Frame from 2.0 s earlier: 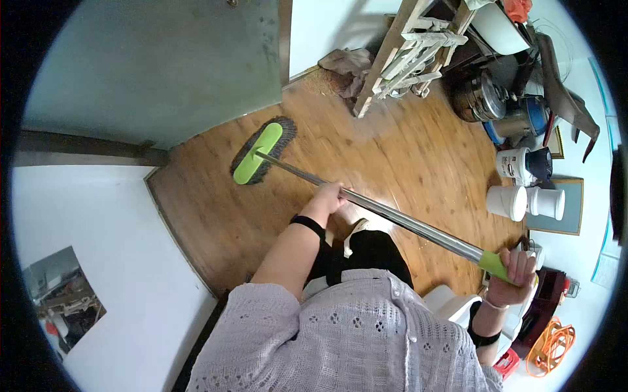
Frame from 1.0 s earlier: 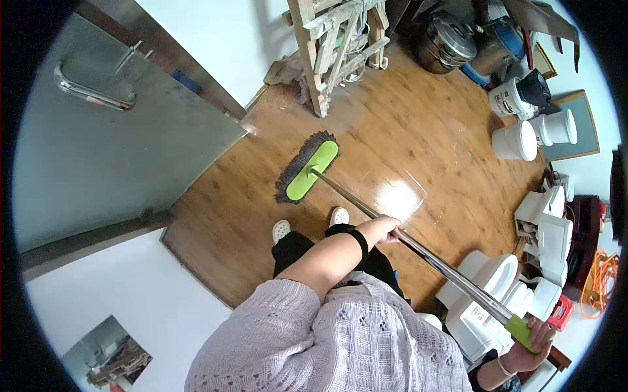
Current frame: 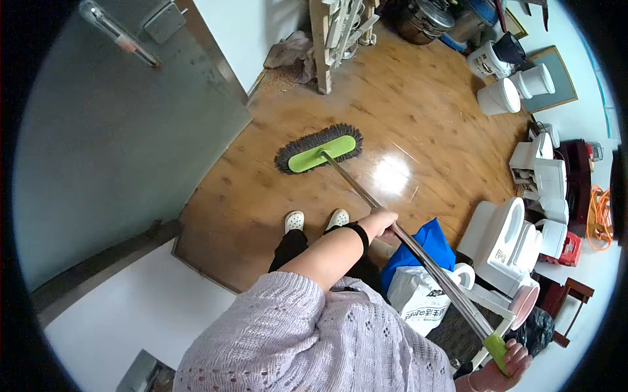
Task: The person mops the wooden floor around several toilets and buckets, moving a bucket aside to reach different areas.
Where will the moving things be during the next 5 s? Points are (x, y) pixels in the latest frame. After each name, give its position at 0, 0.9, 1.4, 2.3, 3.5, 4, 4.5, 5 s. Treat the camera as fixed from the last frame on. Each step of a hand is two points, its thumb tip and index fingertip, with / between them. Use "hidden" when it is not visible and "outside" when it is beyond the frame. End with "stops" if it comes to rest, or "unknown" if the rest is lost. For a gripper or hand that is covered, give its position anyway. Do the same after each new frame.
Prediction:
green flat mop with metal handle: (388, 220) (246, 267) (354, 235) (277, 250) (238, 301) (290, 295) (417, 249) (385, 257)
left hand: (396, 219)/(396, 221) (243, 251)/(243, 253) (351, 215)/(350, 217) (291, 223)/(292, 227) (256, 271)/(257, 273) (289, 273)/(289, 270) (422, 232)/(421, 231) (391, 243)/(392, 246)
right hand: (527, 364)/(513, 372) (341, 319)/(352, 313) (546, 328)/(537, 316) (497, 334)/(493, 332) (359, 390)/(370, 379) (447, 348)/(449, 343) (553, 356)/(551, 354) (553, 353)/(551, 348)

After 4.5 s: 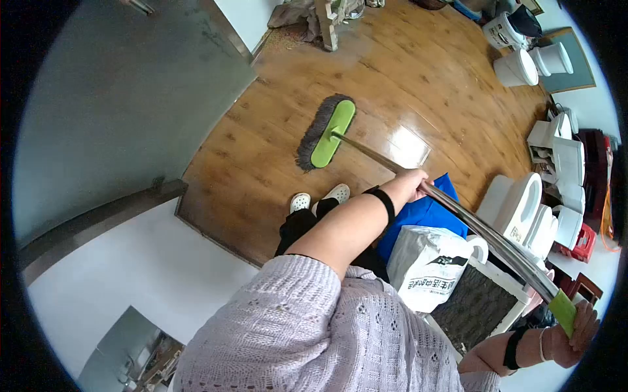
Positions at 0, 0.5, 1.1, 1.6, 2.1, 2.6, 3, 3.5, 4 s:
green flat mop with metal handle: (417, 181) (377, 190) (251, 239) (325, 246) (427, 233) (371, 194) (318, 228) (275, 329) (244, 301)
left hand: (427, 175)/(426, 175) (388, 181)/(389, 185) (262, 227)/(263, 232) (308, 227)/(310, 232) (422, 210)/(420, 219) (367, 176)/(362, 177) (331, 213)/(329, 214) (286, 315)/(286, 313) (261, 296)/(259, 294)

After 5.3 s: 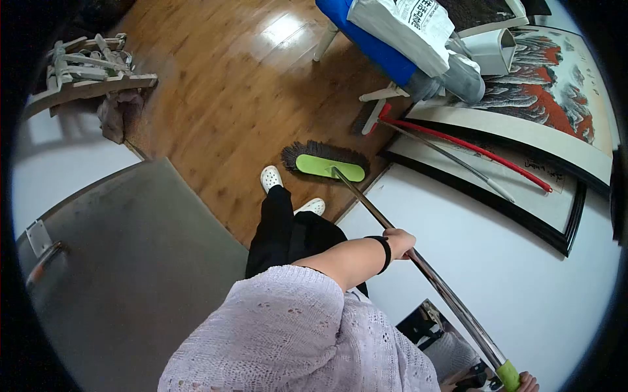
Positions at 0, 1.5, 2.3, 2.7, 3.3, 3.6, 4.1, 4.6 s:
green flat mop with metal handle: (407, 250) (405, 245) (409, 214) (383, 196) (307, 117) (351, 88) (447, 41) outside
left hand: (407, 243)/(402, 242) (417, 210)/(407, 210) (412, 204)/(413, 207) (391, 186)/(391, 186) (325, 108)/(326, 111) (323, 85)/(324, 86) (403, 55)/(406, 60) outside

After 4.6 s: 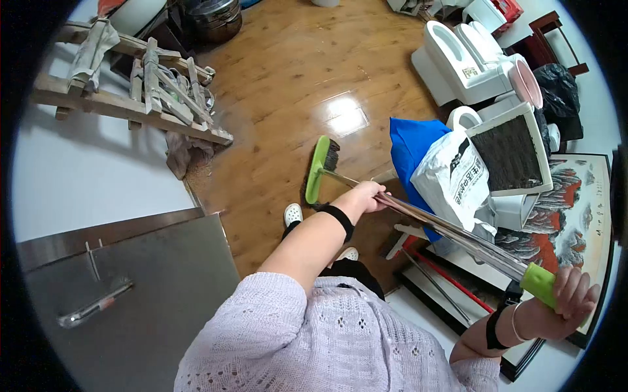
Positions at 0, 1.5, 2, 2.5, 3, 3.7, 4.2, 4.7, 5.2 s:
green flat mop with metal handle: (388, 200) (431, 111) (399, 122) (466, 93) (366, 31) (336, 7) (470, 50) (456, 50) (380, 26)
left hand: (382, 186)/(384, 188) (407, 127)/(410, 131) (354, 140)/(354, 141) (450, 121)/(453, 125) (380, 81)/(382, 83) (320, 55)/(320, 54) (447, 81)/(448, 82) (433, 80)/(434, 82) (346, 61)/(347, 63)
right hand: (588, 305)/(577, 310) (599, 126)/(596, 134) (559, 150)/(555, 156) unknown

